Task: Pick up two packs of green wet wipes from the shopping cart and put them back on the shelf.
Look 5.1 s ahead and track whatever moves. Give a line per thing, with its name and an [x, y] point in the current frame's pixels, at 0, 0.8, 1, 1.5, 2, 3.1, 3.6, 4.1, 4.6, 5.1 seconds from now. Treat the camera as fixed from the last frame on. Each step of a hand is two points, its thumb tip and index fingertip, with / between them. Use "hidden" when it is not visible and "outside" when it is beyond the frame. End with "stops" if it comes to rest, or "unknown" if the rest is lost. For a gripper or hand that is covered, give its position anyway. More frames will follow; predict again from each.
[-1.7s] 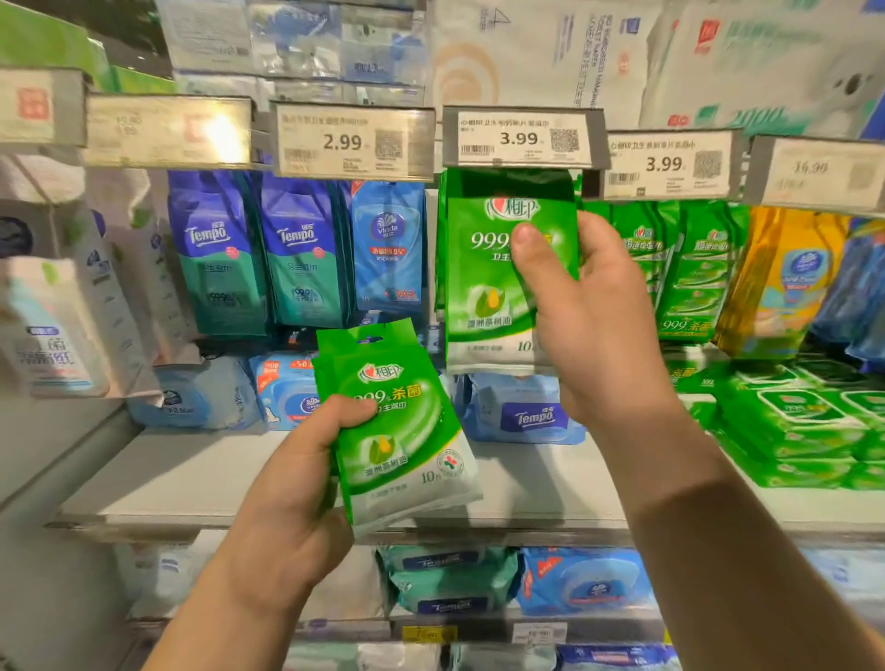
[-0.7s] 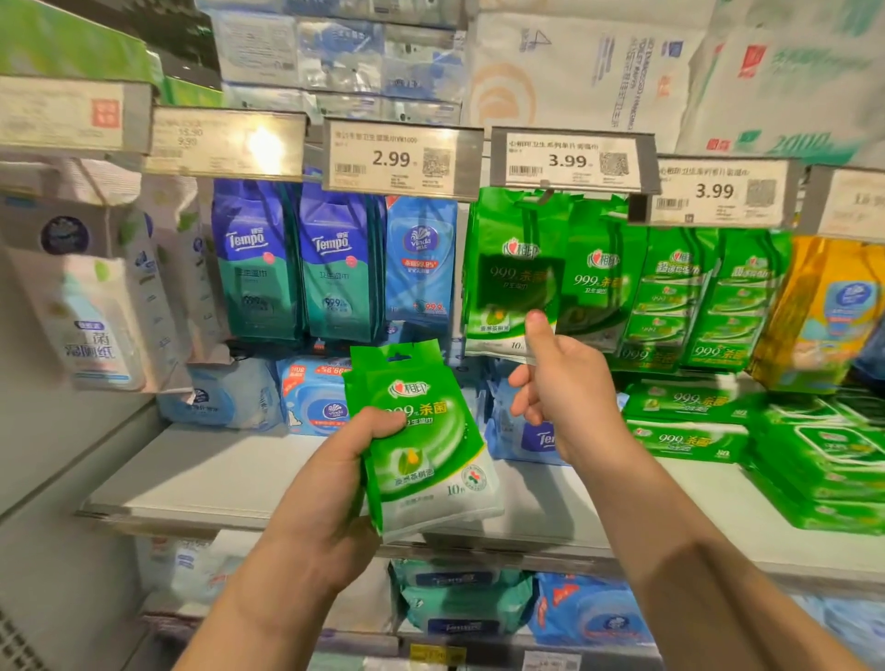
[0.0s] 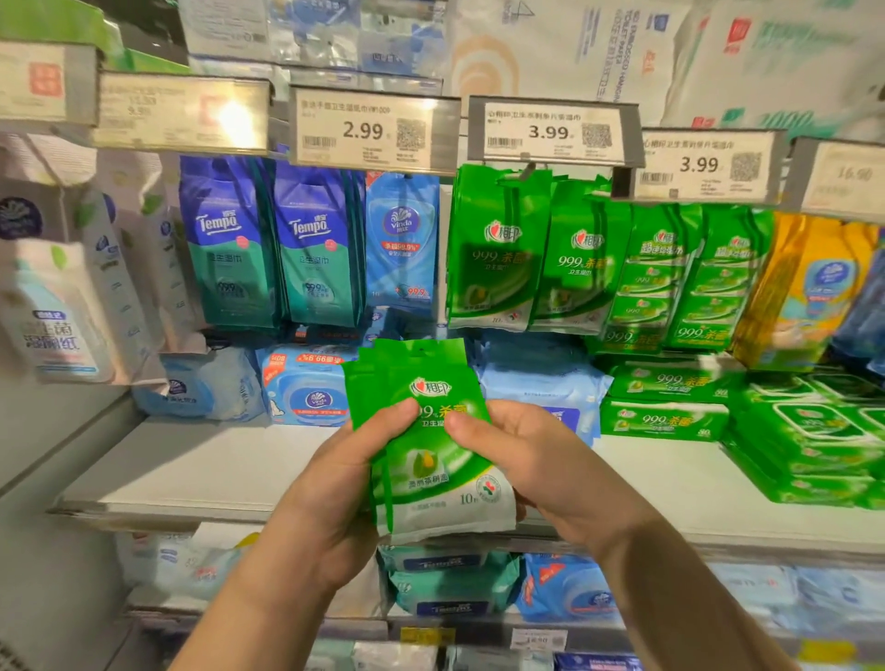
flat green wet wipes pack: [442, 440] [514, 372] [524, 321] [522, 279] [495, 263] [500, 257] hidden hidden hidden hidden
flat green wet wipes pack: hidden [409, 433] [411, 427] [406, 429] [400, 435] [470, 408] [539, 279] [512, 276] [509, 257] [509, 257]
flat green wet wipes pack: hidden hidden hidden hidden hidden [389, 418] [404, 412] [398, 408] [392, 393] [458, 368]
left hand: [422, 409]/[445, 398] [420, 424]/[434, 400] [419, 416]/[433, 397] [402, 421]/[420, 406] [400, 435]/[411, 412] [407, 394]/[431, 396] [421, 428]/[427, 398] [416, 420]/[422, 391] [396, 393]/[405, 382] [464, 393]/[477, 363]
right hand: [445, 413]/[435, 433] [538, 354]/[522, 364] [547, 314]/[531, 319] [542, 286]/[532, 321] [519, 298]/[511, 343] [515, 392]/[520, 405] [590, 292]/[583, 271] [535, 313]/[530, 365] [521, 356]/[492, 398] [509, 396]/[482, 441]

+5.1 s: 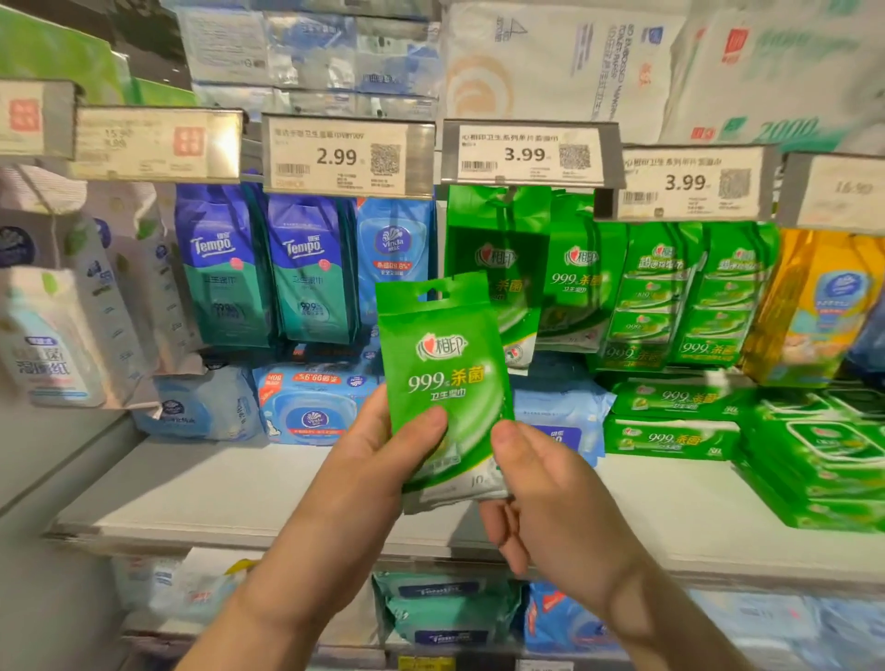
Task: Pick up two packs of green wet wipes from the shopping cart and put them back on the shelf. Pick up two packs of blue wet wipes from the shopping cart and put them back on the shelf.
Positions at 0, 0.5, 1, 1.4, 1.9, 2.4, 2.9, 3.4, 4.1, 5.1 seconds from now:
flat green wet wipes pack: [445, 392] [508, 296] [495, 294] [497, 286] stops
left hand: [446, 420]/[462, 388] [487, 338]/[494, 391] [478, 326]/[471, 389] [414, 493]/[392, 488] outside unknown
right hand: [493, 424]/[468, 469] [558, 325]/[514, 379] [530, 333]/[510, 387] [457, 473]/[453, 493] outside/[209, 614] unknown

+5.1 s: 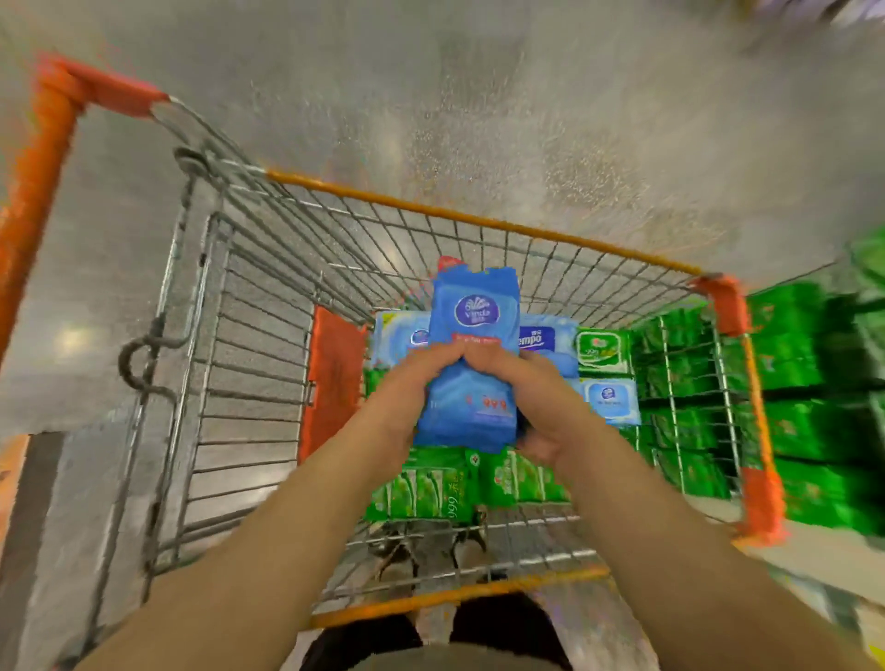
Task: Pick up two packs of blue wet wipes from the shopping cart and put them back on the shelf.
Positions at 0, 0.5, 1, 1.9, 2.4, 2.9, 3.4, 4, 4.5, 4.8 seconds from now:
blue Vinda wet wipes pack: [472, 360] outside hidden hidden hidden hidden hidden hidden hidden hidden
left hand: [479, 356]/[494, 351] outside unknown
right hand: [463, 353]/[452, 347] outside unknown

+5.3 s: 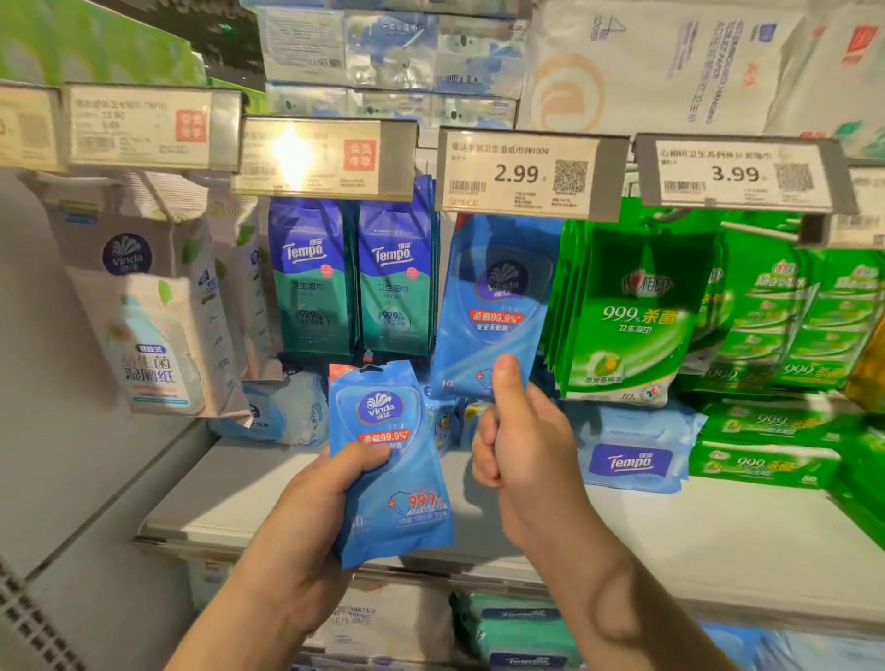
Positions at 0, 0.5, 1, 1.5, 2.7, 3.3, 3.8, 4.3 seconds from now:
blue Vinda wet wipes pack: [495, 307] [495, 291] [491, 287] [491, 287] hidden hidden hidden hidden
blue Vinda wet wipes pack: [391, 462] [394, 467] [418, 472] [476, 436] [494, 308] [489, 293] [496, 290] hidden
blue Vinda wet wipes pack: hidden hidden [349, 450] [363, 452] [380, 466] [365, 454] [430, 430] [498, 337]
left hand: [391, 456]/[404, 430] [401, 467]/[414, 442] [414, 462]/[418, 431] [392, 464]/[397, 423] [406, 480]/[408, 441] [380, 451]/[388, 428] [431, 429]/[450, 419] [454, 412]/[463, 443]
right hand: [503, 361]/[497, 406] [504, 338]/[504, 373] [410, 479]/[418, 465] [491, 438]/[486, 440] [502, 365]/[493, 407] [501, 362]/[477, 383] [450, 479]/[440, 491] [530, 413]/[499, 415]

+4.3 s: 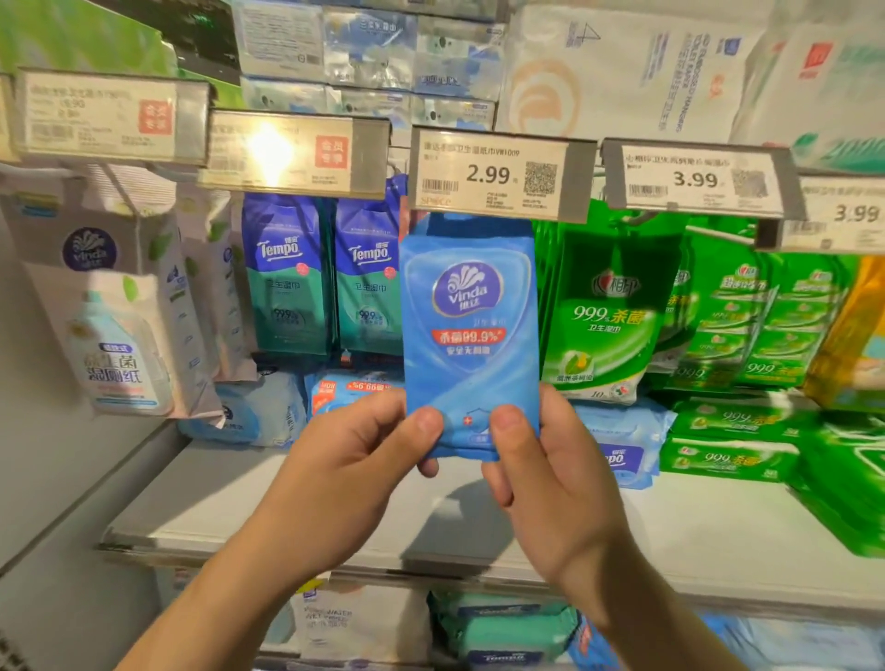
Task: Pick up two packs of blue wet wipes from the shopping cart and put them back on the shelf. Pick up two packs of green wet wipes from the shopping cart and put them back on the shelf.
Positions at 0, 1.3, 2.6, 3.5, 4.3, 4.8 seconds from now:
blue Vinda wet wipes pack: [470, 336] [463, 293] [463, 293] hidden hidden hidden
left hand: [427, 410]/[437, 442] [421, 416]/[428, 449] outside unknown
right hand: [502, 411]/[472, 413] [488, 433]/[487, 446] outside unknown

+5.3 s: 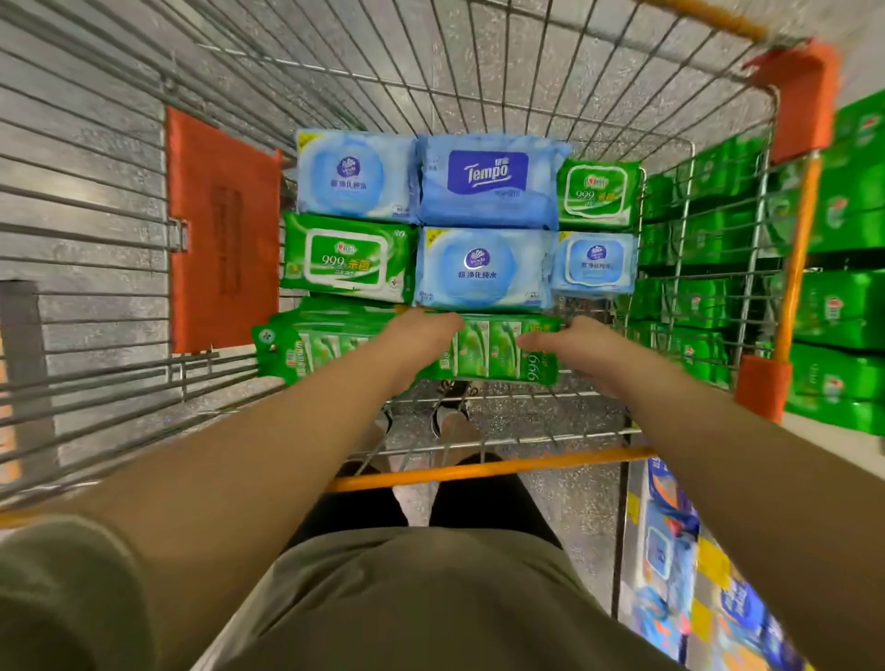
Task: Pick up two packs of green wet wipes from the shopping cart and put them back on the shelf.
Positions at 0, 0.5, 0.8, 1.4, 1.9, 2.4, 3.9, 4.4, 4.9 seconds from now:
pair of green mini wipes multipacks: [487, 349] [487, 349] [486, 350] [495, 344] [528, 193] [692, 142] hidden hidden hidden
left hand: [459, 317]/[444, 323] [468, 330]/[454, 339] [464, 330]/[450, 338] [473, 310]/[435, 306] [489, 165]/[417, 184] [784, 178]/[679, 78] unknown
right hand: [512, 340]/[566, 327] [510, 348]/[521, 339] [494, 347]/[505, 330] [512, 331]/[515, 332] [613, 201]/[567, 203] outside/[721, 195] unknown

